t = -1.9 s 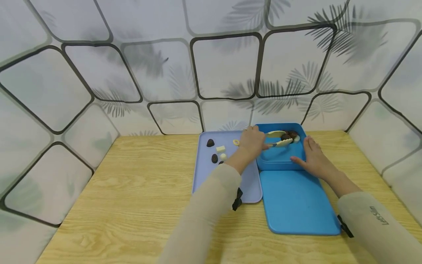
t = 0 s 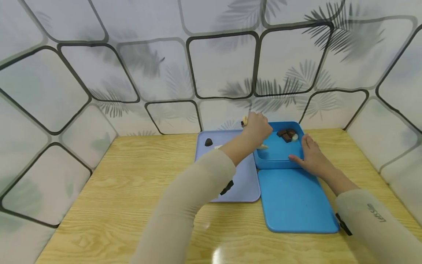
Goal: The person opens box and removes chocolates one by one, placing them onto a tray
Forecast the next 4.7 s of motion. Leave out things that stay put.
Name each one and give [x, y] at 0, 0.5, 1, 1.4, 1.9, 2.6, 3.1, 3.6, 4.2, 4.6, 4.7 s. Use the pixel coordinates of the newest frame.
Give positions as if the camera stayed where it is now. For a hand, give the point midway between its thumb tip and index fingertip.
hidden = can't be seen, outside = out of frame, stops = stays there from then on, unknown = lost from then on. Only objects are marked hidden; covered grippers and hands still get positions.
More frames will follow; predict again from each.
cream-tipped metal tongs: [260, 144] [253, 124] [256, 137] [260, 146] [253, 126] [261, 144] [256, 127] [267, 140] [261, 147] [258, 142] [256, 142]
left hand: [261, 140] [264, 135] [250, 133] [264, 138] [267, 134] [262, 135] [269, 137] [265, 136] [263, 135] [256, 140] [254, 142]

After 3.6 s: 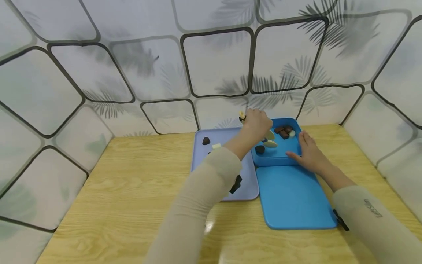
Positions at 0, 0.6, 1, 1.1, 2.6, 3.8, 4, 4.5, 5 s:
cream-tipped metal tongs: [264, 138] [258, 145] [255, 139] [253, 140] [222, 153] [205, 168] [208, 162] [223, 146] [241, 136]
dark domed chocolate: [260, 150] [258, 146] [258, 144] [259, 144] [249, 145] [235, 152] stops
left hand: [262, 133] [260, 132] [253, 138] [251, 140] [216, 159] [204, 171] [207, 164] [219, 149] [237, 139]

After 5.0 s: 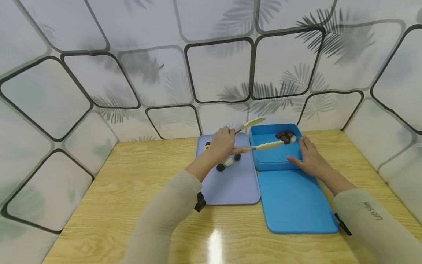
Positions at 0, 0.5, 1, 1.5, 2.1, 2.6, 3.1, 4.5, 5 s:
cream-tipped metal tongs: [243, 140] [258, 140] [268, 142] [270, 144] [273, 146] [267, 142] [261, 141] [209, 149] [204, 155]
brown rectangular chocolate: [285, 139] [285, 139] [285, 139] [285, 139] [288, 142] [286, 137] [284, 134] [233, 138] [227, 149]
left hand: [238, 143] [255, 141] [263, 145] [266, 148] [269, 150] [263, 146] [255, 143] [205, 154] [200, 159]

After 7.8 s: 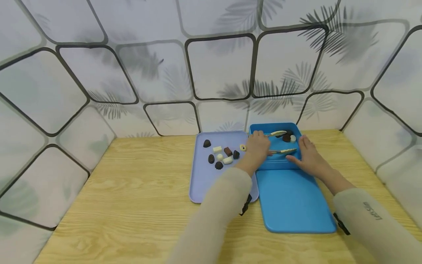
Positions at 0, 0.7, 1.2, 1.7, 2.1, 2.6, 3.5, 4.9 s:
cream-tipped metal tongs: [272, 144] [274, 148] [270, 148] [266, 147] [264, 144] [257, 144] [231, 157] [207, 172]
round brown chocolate: [286, 138] [288, 145] [284, 146] [282, 145] [284, 142] [281, 138] [258, 146] [243, 167]
left hand: [267, 148] [269, 151] [264, 152] [261, 151] [259, 149] [250, 147] [225, 162] [204, 175]

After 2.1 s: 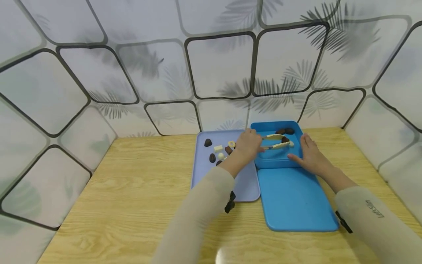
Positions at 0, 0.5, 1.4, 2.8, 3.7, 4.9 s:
cream-tipped metal tongs: [265, 143] [258, 143] [232, 156] [208, 172] [227, 149] [265, 139]
round brown chocolate: [285, 140] [282, 136] [259, 145] [244, 166] stops
left hand: [260, 147] [251, 145] [226, 161] [205, 174] [225, 152] [263, 145]

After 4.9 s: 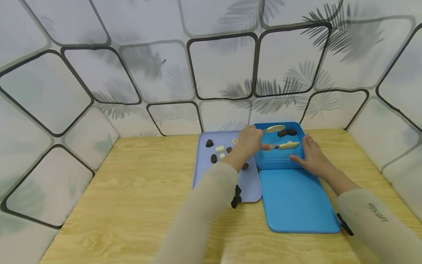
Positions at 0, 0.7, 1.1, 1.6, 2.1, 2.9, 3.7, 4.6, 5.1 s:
cream-tipped metal tongs: [267, 139] [273, 148] [273, 149] [265, 142] [258, 138] [229, 159] [202, 178] [205, 174] [213, 169]
white oval chocolate: [291, 143] [291, 143] [296, 147] [288, 137] [285, 133] [262, 152] [233, 170] stops
left hand: [264, 145] [270, 153] [270, 154] [260, 148] [253, 142] [223, 165] [198, 183] [203, 177] [212, 171]

